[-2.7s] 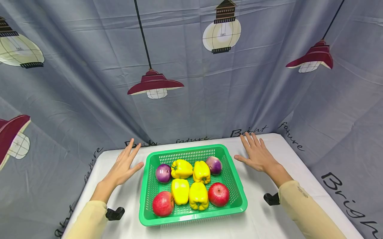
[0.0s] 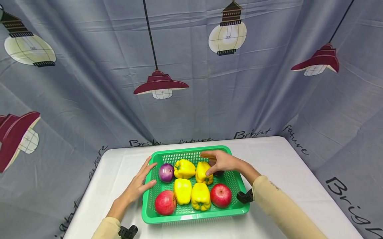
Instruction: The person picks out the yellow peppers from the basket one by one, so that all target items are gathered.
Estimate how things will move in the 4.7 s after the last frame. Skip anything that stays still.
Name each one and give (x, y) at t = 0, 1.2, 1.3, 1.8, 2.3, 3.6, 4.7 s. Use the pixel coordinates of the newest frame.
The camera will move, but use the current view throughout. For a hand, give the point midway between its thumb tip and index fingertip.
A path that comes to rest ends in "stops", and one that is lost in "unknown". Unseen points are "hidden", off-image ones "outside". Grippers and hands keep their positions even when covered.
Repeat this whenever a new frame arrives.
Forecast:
yellow bell pepper: (204, 173) (204, 172) (204, 173) (204, 174) (204, 173) (205, 165) (212, 159)
right hand: (206, 164) (201, 170) (201, 171) (202, 177) (204, 176) (206, 161) (216, 154)

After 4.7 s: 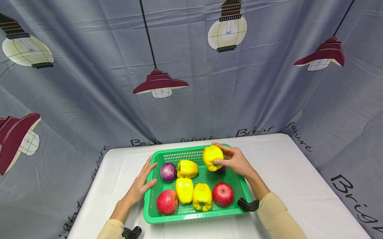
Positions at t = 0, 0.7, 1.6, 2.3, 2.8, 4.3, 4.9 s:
yellow bell pepper: (213, 158) (227, 153) (245, 155) (250, 161) (249, 166) (248, 169) (248, 170)
right hand: (218, 153) (233, 148) (252, 150) (257, 157) (255, 161) (257, 167) (258, 164)

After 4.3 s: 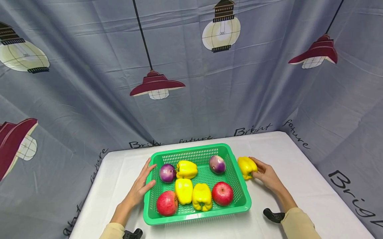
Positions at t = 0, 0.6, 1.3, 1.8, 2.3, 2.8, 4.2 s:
right hand: (255, 165) (256, 163) (253, 154) (249, 149) (238, 148) (224, 150) (199, 168)

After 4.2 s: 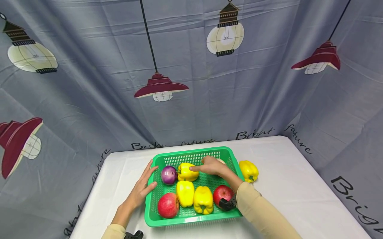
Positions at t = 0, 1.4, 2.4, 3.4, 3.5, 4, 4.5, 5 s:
yellow bell pepper: (189, 172) (189, 171) (191, 167) (198, 162) (200, 162) (208, 160) (224, 158) (236, 160)
right hand: (200, 170) (191, 173) (198, 167) (203, 162) (204, 161) (213, 158) (230, 158) (243, 159)

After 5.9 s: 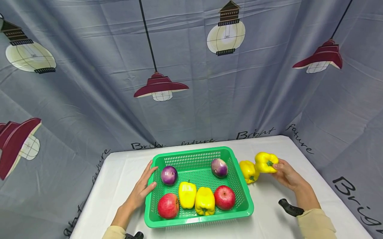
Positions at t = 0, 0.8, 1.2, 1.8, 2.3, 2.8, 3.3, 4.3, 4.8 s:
yellow bell pepper: (266, 163) (274, 165) (269, 168) stops
right hand: (273, 164) (279, 163) (276, 165) (278, 169) (278, 170) (279, 168) (279, 162) (258, 158) (238, 170)

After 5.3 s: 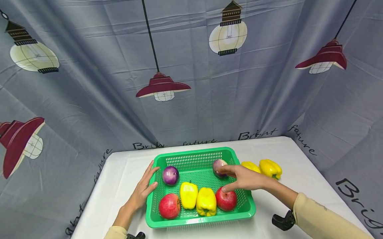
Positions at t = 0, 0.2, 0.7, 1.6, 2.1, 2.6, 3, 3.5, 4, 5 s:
yellow bell pepper: (206, 202) (206, 202) (206, 202) (206, 202) (206, 202) (208, 197) (208, 196) (210, 197) (216, 199) (228, 203)
right hand: (223, 179) (219, 182) (213, 190) (205, 198) (210, 206) (208, 196) (208, 194) (211, 196) (217, 197) (231, 200)

